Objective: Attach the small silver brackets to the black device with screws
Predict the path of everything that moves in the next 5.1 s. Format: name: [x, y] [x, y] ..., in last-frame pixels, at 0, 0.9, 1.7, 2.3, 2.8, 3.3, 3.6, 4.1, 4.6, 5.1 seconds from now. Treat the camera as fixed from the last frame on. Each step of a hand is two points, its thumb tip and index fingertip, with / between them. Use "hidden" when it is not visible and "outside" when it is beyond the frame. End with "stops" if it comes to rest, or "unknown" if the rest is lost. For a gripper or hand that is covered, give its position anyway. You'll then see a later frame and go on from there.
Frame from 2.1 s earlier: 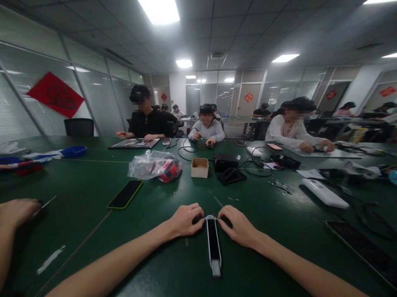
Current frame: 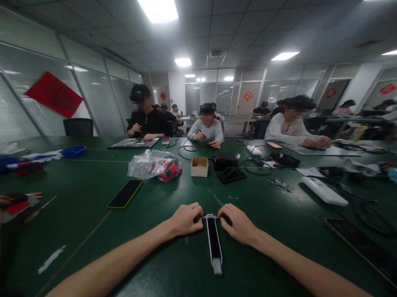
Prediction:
flat silver bracket plate: [281, 185] hidden [274, 185] [252, 205] [250, 217] stops
right hand: [222, 219]/[219, 220] [268, 176]/[278, 172] [268, 183]/[265, 182] [248, 208]/[243, 204] [265, 194]/[267, 187] [253, 205]/[251, 194] [257, 190]/[256, 183] [248, 190]/[244, 184] [250, 199]/[242, 200] [242, 194]/[239, 195]

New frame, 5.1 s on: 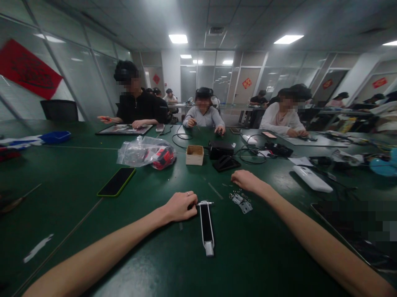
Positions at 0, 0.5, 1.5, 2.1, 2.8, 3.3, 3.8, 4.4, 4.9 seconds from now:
right hand: [235, 182]/[232, 183] [250, 191]/[247, 189] [245, 196]/[244, 196] [237, 193]/[236, 194] [216, 204]/[213, 206] [216, 206]/[213, 207] [213, 206]/[211, 206] stops

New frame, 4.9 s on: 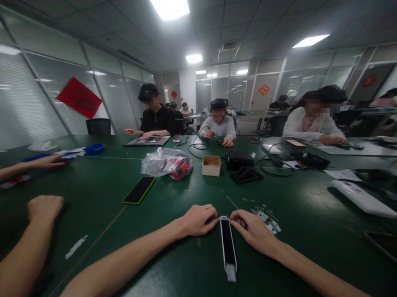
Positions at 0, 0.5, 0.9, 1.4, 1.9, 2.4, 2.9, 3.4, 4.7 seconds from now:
right hand: [232, 221]/[230, 223] [233, 221]/[232, 222] [233, 222]/[231, 221] [233, 222]/[231, 222] [233, 223]/[231, 221] [235, 221]/[231, 214] [275, 207]/[268, 204] [276, 212]/[271, 211] [223, 220]/[221, 220]

